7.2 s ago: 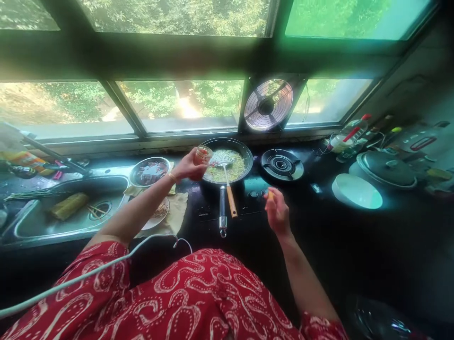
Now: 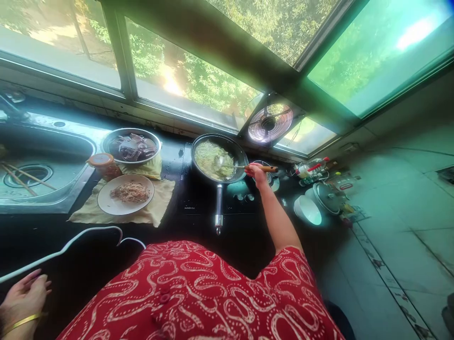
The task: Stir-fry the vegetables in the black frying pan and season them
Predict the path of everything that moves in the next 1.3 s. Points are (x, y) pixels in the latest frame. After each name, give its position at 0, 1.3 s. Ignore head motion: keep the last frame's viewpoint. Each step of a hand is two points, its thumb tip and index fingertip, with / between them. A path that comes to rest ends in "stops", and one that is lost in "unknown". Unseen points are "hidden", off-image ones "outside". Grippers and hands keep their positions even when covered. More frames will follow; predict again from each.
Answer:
metal spatula with wooden handle: (247, 167) (236, 163)
left hand: (52, 275)/(42, 274) (57, 316)/(44, 320)
right hand: (250, 166)/(250, 165) (234, 168)/(232, 168)

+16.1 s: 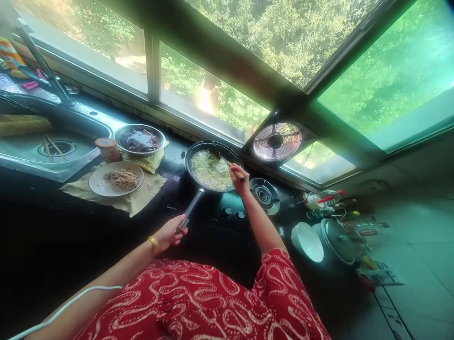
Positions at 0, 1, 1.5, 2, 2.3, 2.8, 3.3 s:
metal spatula with wooden handle: (231, 167) (236, 181) (244, 186) (251, 181) (243, 190) (242, 196) (235, 185)
left hand: (188, 214)/(186, 222) (185, 214)/(185, 222) (186, 215)/(186, 222) (189, 212)/(191, 211) (184, 212)/(188, 211) (102, 238)/(106, 233) (76, 254)/(76, 255)
right hand: (230, 172)/(229, 171) (241, 202)/(235, 200) (245, 207)/(241, 206) (256, 185)/(256, 185) (250, 192)/(253, 192) (247, 211)/(249, 210) (236, 196)/(233, 196)

